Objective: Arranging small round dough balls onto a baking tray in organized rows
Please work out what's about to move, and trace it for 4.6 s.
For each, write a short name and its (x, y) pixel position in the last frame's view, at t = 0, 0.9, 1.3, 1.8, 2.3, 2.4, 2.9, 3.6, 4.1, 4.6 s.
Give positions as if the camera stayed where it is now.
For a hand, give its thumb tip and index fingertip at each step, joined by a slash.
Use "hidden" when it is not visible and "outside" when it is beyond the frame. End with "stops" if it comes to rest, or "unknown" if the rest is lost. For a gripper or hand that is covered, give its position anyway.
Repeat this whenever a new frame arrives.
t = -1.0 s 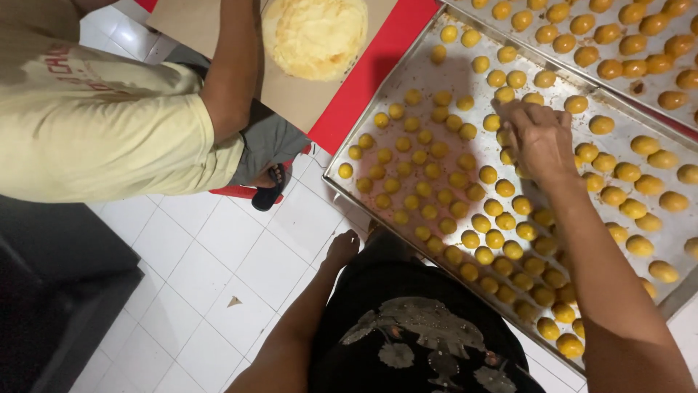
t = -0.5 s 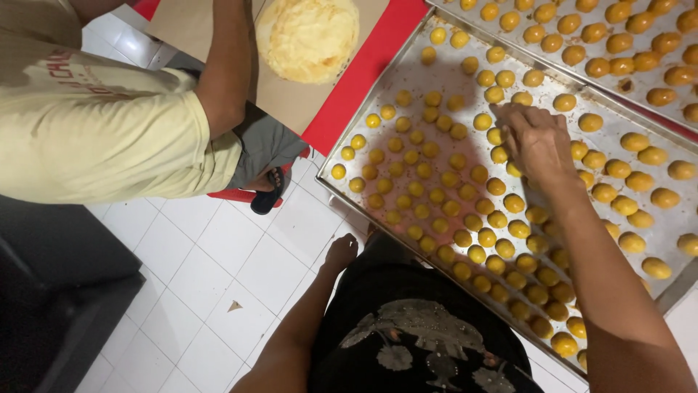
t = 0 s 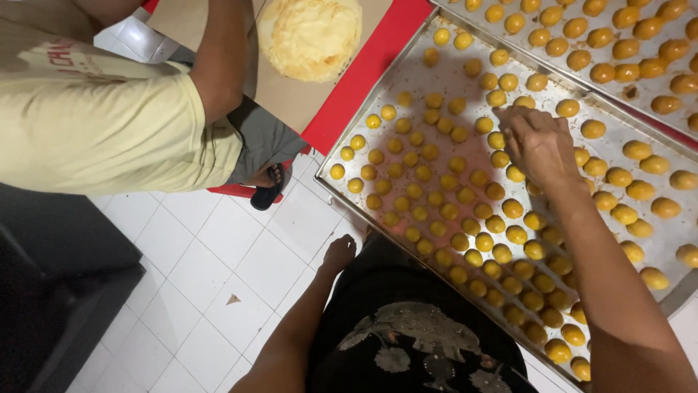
left hand: (352, 243)/(354, 243) (351, 247)/(352, 248) (351, 247)/(352, 246) (350, 249)/(351, 249) (351, 249)/(351, 250) (351, 250)/(352, 249) (352, 249)/(351, 247) (350, 249)/(347, 251) (316, 242)/(317, 239) (291, 193)/(294, 196)
right hand: (508, 130)/(501, 116) (505, 132)/(494, 113) (505, 135)/(494, 115) (503, 134)/(491, 114) (509, 133)/(500, 114) (509, 133)/(501, 114) (504, 134)/(508, 130) (512, 133)/(507, 116) (433, 121)/(435, 103) (395, 129)/(390, 103)

